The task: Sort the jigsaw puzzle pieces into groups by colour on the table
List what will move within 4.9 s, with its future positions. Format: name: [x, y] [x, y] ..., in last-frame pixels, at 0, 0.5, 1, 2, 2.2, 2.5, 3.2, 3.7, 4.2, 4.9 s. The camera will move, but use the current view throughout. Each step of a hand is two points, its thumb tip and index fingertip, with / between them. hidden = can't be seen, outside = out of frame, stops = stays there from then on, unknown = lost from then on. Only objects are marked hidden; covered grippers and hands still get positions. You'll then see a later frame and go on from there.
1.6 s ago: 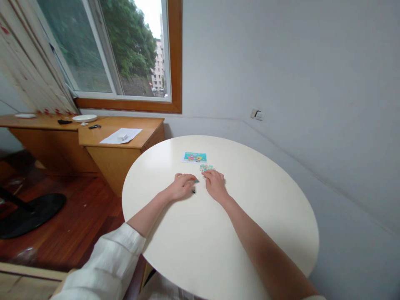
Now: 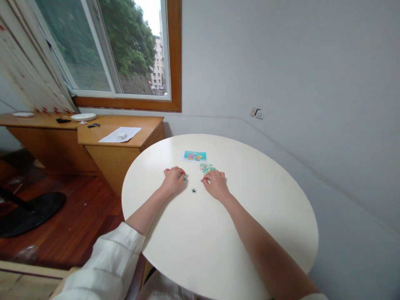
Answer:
dark green and black puzzle piece: [194, 191] [194, 191] [193, 193] [193, 199] stops
pink puzzle piece: [202, 181] [195, 186] [196, 190] [196, 195] stops
purple and teal puzzle piece: hidden hidden [212, 181] [207, 185] [206, 186] [200, 190] stops
teal puzzle piece with pink tip: hidden hidden hidden hidden hidden hidden hidden [207, 180] [203, 183] [203, 187]
left hand: [182, 175]/[185, 177] [184, 179]/[190, 180] [189, 187]/[194, 190] [183, 181]/[188, 183] stops
right hand: [205, 179]/[203, 181] [206, 179]/[199, 180] [209, 185]/[206, 183] [208, 183]/[206, 183] [207, 185]/[207, 187] [205, 182]/[204, 184] [218, 176]/[211, 178] [212, 179]/[206, 183] [212, 181]/[205, 186] [208, 178]/[202, 178]

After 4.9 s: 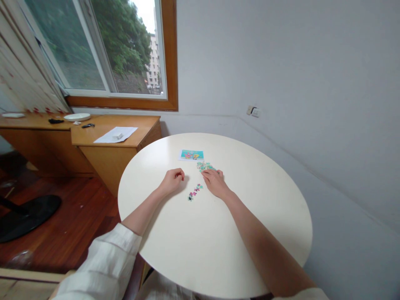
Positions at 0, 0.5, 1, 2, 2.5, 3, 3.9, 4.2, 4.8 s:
turquoise puzzle piece: hidden hidden [203, 174] [201, 180] [194, 179] [187, 178] [187, 177] [187, 177] [183, 177]
left hand: [179, 179]/[184, 180] [179, 178]/[184, 180] [179, 178]/[183, 180] [180, 178]/[185, 179] [194, 184]/[199, 179] [186, 179]/[189, 175] [186, 179]/[189, 182] [186, 177]/[185, 177] [187, 179]/[187, 179]

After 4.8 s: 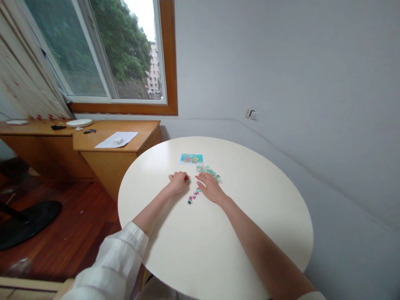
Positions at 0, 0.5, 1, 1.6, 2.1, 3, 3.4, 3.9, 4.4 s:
dark green and black puzzle piece: [189, 202] [189, 202] [189, 202] [189, 202] [189, 202] [189, 202] [189, 202] [197, 208] [205, 216]
left hand: [187, 182]/[188, 182] [178, 169]/[177, 170] [180, 173]/[180, 175] [185, 174]/[184, 169] [186, 178]/[187, 175] [188, 178]/[189, 175] [185, 175]/[189, 172] [214, 211]/[212, 196] [212, 195]/[213, 189]
right hand: [198, 182]/[195, 178] [201, 181]/[197, 177] [212, 176]/[208, 173] [199, 172]/[196, 168] [211, 174]/[207, 171] [214, 173]/[212, 172] [226, 175]/[223, 173] [232, 175]/[229, 175] [238, 173]/[233, 171]

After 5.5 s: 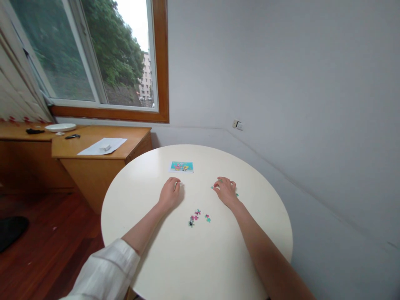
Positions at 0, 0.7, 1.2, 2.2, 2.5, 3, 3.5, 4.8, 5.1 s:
teal and pink puzzle piece: [212, 187] [212, 187] [206, 189] [203, 210] stops
teal and pink puzzle piece: hidden hidden hidden hidden hidden hidden [218, 184] [210, 208] [211, 211]
right hand: [215, 186]/[214, 188] [214, 187]/[214, 189] [207, 191]/[207, 192] [204, 210]/[205, 208] [215, 184]/[215, 184] [221, 185]/[219, 186] [219, 181]/[215, 183] [209, 207]/[209, 208] [210, 212]/[210, 210]

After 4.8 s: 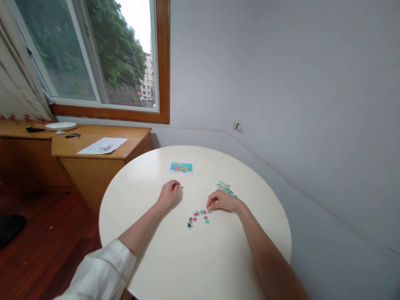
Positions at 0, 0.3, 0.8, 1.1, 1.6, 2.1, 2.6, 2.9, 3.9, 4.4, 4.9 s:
turquoise puzzle piece: hidden hidden hidden hidden hidden [221, 183] [200, 191] [193, 195] [167, 186] stops
left hand: [176, 186]/[180, 186] [177, 186]/[181, 187] [177, 186]/[180, 187] [177, 186]/[181, 187] [176, 186]/[181, 187] [177, 186]/[181, 187] [186, 187]/[187, 187] [192, 196]/[194, 196] [165, 183]/[164, 184] stops
right hand: [208, 209]/[208, 210] [209, 214]/[209, 212] [222, 182]/[223, 185] [219, 189]/[219, 186] [221, 184]/[220, 187] [223, 183]/[220, 184] [201, 191]/[200, 188] [192, 198]/[192, 194] [219, 189]/[220, 187] [220, 188]/[219, 189] [223, 184]/[222, 189]

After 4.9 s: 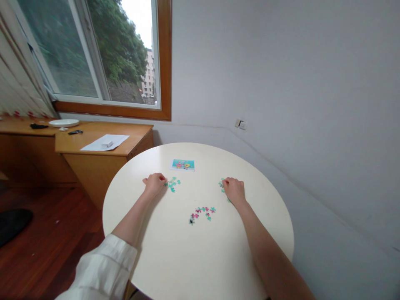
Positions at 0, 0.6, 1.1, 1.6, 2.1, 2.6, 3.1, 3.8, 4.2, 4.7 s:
teal patterned puzzle piece: [223, 182] [213, 186] [207, 202] stops
light green puzzle piece: hidden hidden hidden hidden hidden [220, 184] [219, 184] [194, 194] [179, 182] [163, 178]
left hand: [165, 180]/[165, 182] [178, 180]/[179, 182] [180, 182]/[180, 184] [180, 182]/[180, 184] [179, 182]/[180, 185] [179, 182]/[180, 185] [180, 182]/[181, 184] [193, 193]/[193, 196] [177, 180]/[177, 183] [161, 176]/[161, 179]
right hand: [225, 181]/[224, 186] [213, 182]/[214, 187] [205, 197]/[208, 201] [206, 191]/[210, 193] [222, 184]/[222, 181] [220, 186]/[219, 186] [218, 184]/[218, 185] [194, 195]/[193, 193] [218, 183]/[215, 183] [215, 187]/[211, 186]

